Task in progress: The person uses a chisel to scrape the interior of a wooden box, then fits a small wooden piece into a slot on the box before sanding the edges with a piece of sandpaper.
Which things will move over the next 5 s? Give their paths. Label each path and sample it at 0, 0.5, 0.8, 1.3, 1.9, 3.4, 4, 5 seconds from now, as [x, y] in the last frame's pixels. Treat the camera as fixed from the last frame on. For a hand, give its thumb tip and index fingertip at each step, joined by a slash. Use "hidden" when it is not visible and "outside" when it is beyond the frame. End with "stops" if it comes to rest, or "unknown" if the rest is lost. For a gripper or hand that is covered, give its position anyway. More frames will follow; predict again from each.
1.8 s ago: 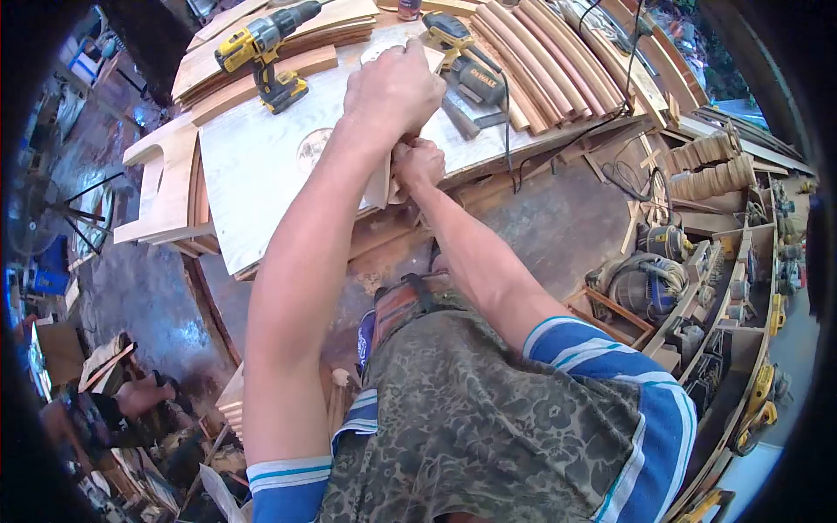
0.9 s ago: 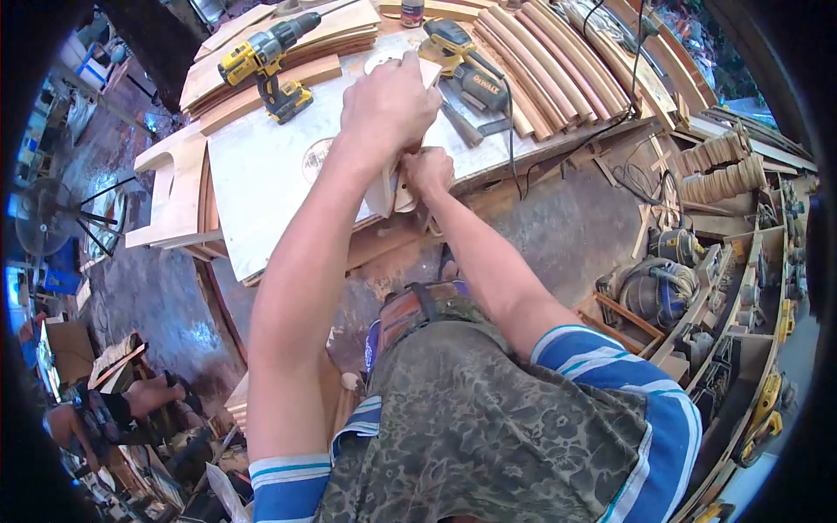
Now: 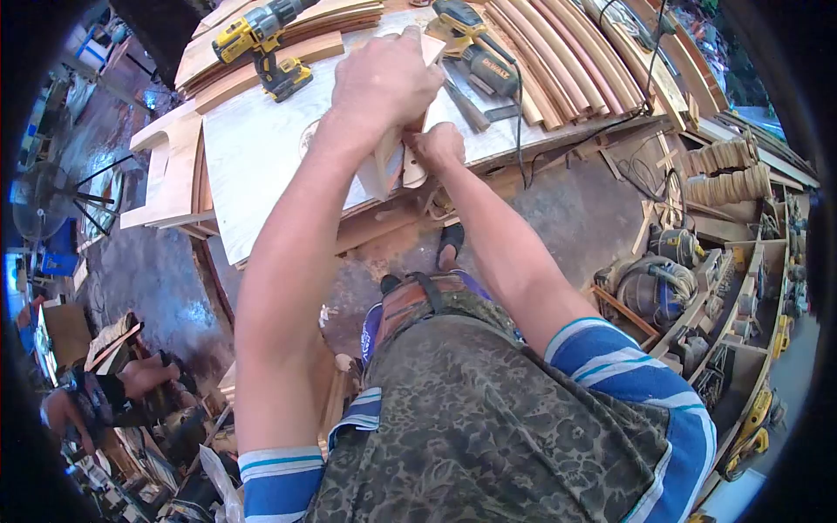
shallow wooden tray box: [398, 120] [396, 118] [393, 117] [389, 116] [388, 113] [394, 110] [386, 106] [407, 111]
folded white sandpaper disc: [413, 170] [416, 173] [414, 169] [419, 174] [417, 172] [458, 176] [458, 185] [381, 174]
left hand: [430, 66]/[410, 46] [429, 68]/[410, 43] [428, 65]/[408, 38] [422, 63]/[399, 43] [422, 63]/[399, 41] [413, 61]/[387, 21] [384, 57]/[363, 21] [420, 70]/[393, 31]
right hand: [408, 139]/[433, 144] [405, 138]/[429, 143] [403, 138]/[428, 141] [403, 138]/[429, 141] [402, 138]/[427, 141] [464, 161]/[452, 149] [454, 164]/[440, 159] [384, 175]/[396, 166]

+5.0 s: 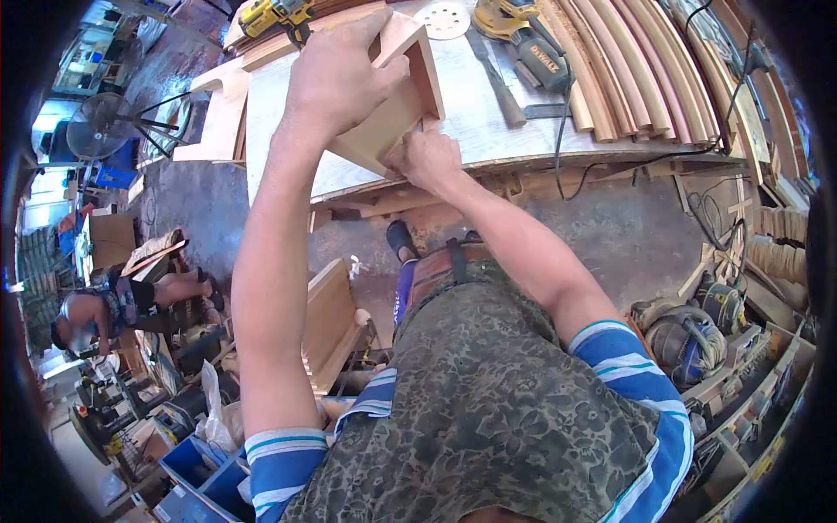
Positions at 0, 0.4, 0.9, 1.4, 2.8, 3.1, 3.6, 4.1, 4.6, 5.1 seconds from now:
shallow wooden tray box: [388, 105] [381, 104] [384, 102] [383, 102] [388, 99] [383, 98] [380, 96] [358, 90] [342, 86] [352, 83]
folded white sandpaper disc: [394, 157] [398, 156] [398, 155] [399, 155] [387, 152] [401, 142] [409, 141] [401, 148] [430, 121] [419, 148]
left hand: [402, 60]/[381, 15] [404, 61]/[384, 15] [401, 57]/[384, 13] [402, 59]/[380, 16] [402, 59]/[380, 14] [399, 56]/[379, 16] [398, 56]/[387, 12] [355, 38]/[343, 0] [305, 40]/[316, 2] [311, 40]/[324, 4]
right hand: [395, 159]/[412, 150] [389, 161]/[409, 156] [393, 154]/[408, 147] [391, 161]/[406, 153] [382, 157]/[399, 152] [391, 145]/[413, 142] [410, 147]/[425, 141] [396, 148]/[420, 153] [407, 122]/[431, 129] [408, 130]/[437, 134]

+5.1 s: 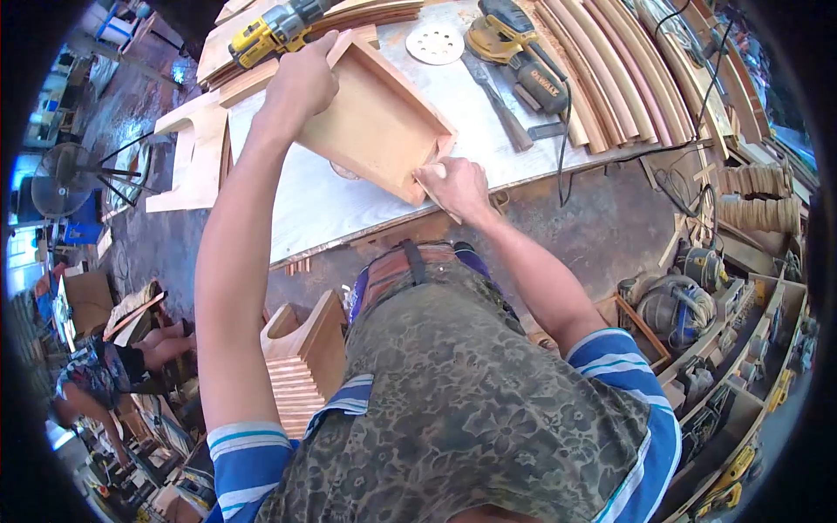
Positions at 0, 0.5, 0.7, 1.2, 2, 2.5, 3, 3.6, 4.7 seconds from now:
shallow wooden tray box: [373, 120] [387, 127] [403, 124] [408, 126] [455, 128] [448, 121] [452, 121] [442, 119] [451, 118]
folded white sandpaper disc: [435, 180] [485, 156] [479, 159] [468, 151] [458, 197] [459, 200] [452, 197] [457, 193] [442, 200]
left hand: [324, 72]/[335, 31] [336, 76]/[343, 40] [345, 70]/[362, 27] [382, 138]/[311, 117] [448, 72]/[420, 61] [445, 58]/[418, 46] [453, 58]/[425, 44] [437, 57]/[408, 45] [449, 52]/[416, 32]
right hand: [425, 164]/[449, 163] [491, 160]/[481, 152] [486, 169]/[470, 155] [481, 165]/[462, 141] [456, 221]/[453, 190] [460, 216]/[458, 183] [462, 215]/[453, 179] [463, 208]/[455, 180] [452, 220]/[447, 178]

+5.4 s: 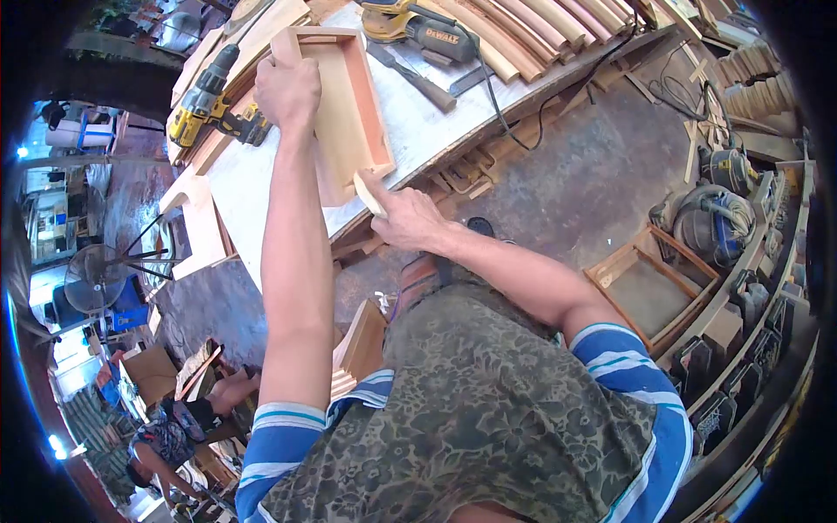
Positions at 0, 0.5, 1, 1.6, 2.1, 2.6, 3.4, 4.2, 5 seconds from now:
shallow wooden tray box: [340, 115] [334, 119] [330, 122] [374, 105] [361, 139] [336, 161] [334, 164] [335, 170] [333, 158]
folded white sandpaper disc: [369, 195] [362, 197] [387, 180] [379, 188] [450, 173] [392, 204] [345, 226] [358, 219] [351, 215]
left hand: [307, 61]/[278, 60] [298, 69]/[270, 69] [292, 71]/[264, 74] [372, 48]/[339, 30] [339, 141]/[319, 115] [338, 133]/[314, 120] [328, 137]/[313, 125] [319, 150]/[318, 124] [308, 141]/[304, 123]
right hand: [387, 213]/[376, 166] [377, 223]/[375, 166] [396, 208]/[387, 159] [396, 202]/[373, 174] [442, 186]/[440, 161] [391, 203]/[395, 193] [329, 227]/[353, 223] [336, 203]/[364, 205] [327, 211]/[353, 206]

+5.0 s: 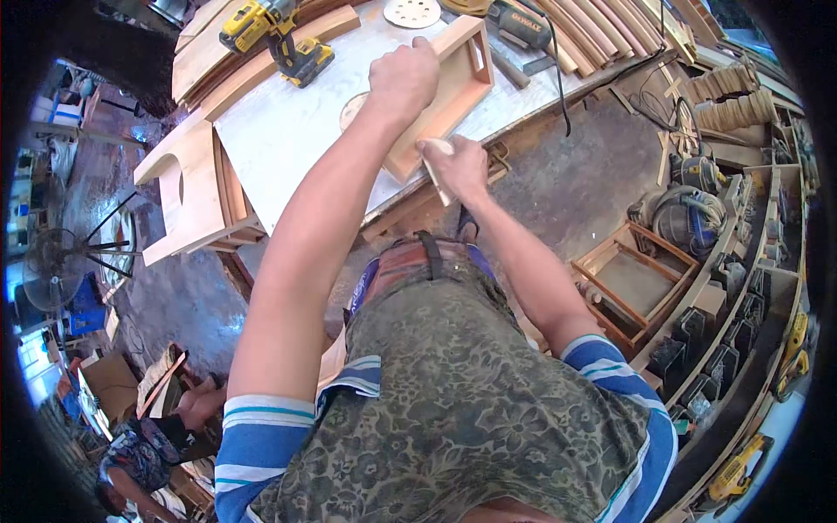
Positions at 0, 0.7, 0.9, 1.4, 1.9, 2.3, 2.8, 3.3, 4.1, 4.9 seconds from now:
shallow wooden tray box: [439, 97] [437, 97] [443, 97] [442, 99] [424, 96] stops
folded white sandpaper disc: [435, 165] [432, 195] [439, 183] [442, 158] [418, 179] [436, 154] [441, 153] [496, 111] [485, 94] [477, 101]
left hand: [418, 72]/[411, 55] [435, 70]/[427, 57] [436, 76]/[425, 57] [421, 68]/[414, 56] [393, 69]/[390, 54] [395, 68]/[389, 54] [399, 70]/[393, 53] stops
right hand: [413, 155]/[433, 158] [412, 161]/[440, 166] [414, 159]/[441, 163] [424, 143]/[448, 155] [406, 159]/[434, 168] [425, 129]/[450, 144] [423, 135]/[446, 148] [492, 102]/[491, 88] [495, 113]/[482, 77] [478, 121]/[466, 90]

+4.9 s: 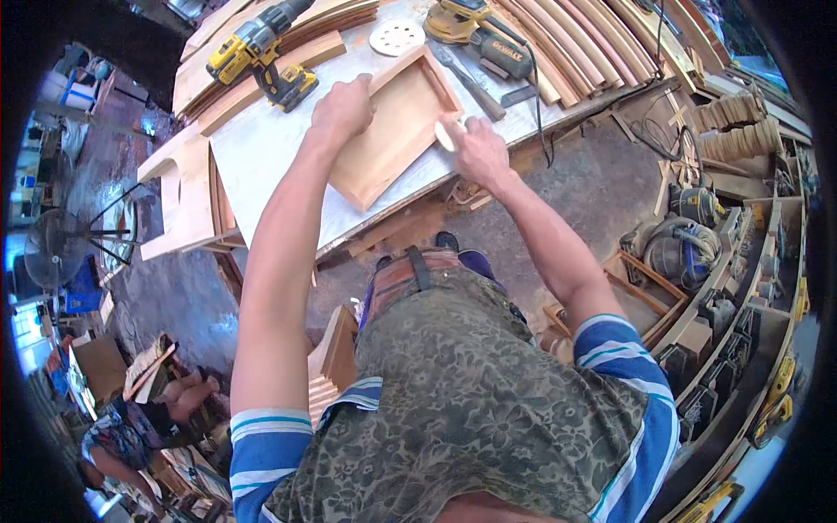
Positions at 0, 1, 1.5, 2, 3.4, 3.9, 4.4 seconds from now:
shallow wooden tray box: [392, 128] [393, 127] [393, 128] [391, 127] [386, 127] [406, 125] [417, 131]
folded white sandpaper disc: [445, 135] [423, 158] [411, 176] [391, 188] [413, 165] [405, 188] [451, 139]
left hand: [369, 107]/[365, 87] [368, 106]/[368, 87] [365, 106]/[368, 88] [366, 107]/[363, 85] [365, 106]/[362, 88] [385, 108]/[382, 91] [419, 132]/[407, 95]
right hand: [444, 155]/[435, 124] [433, 169]/[417, 143] [430, 178]/[411, 149] [419, 191]/[389, 160] [428, 185]/[404, 153] [429, 185]/[408, 157] [459, 162]/[449, 134]

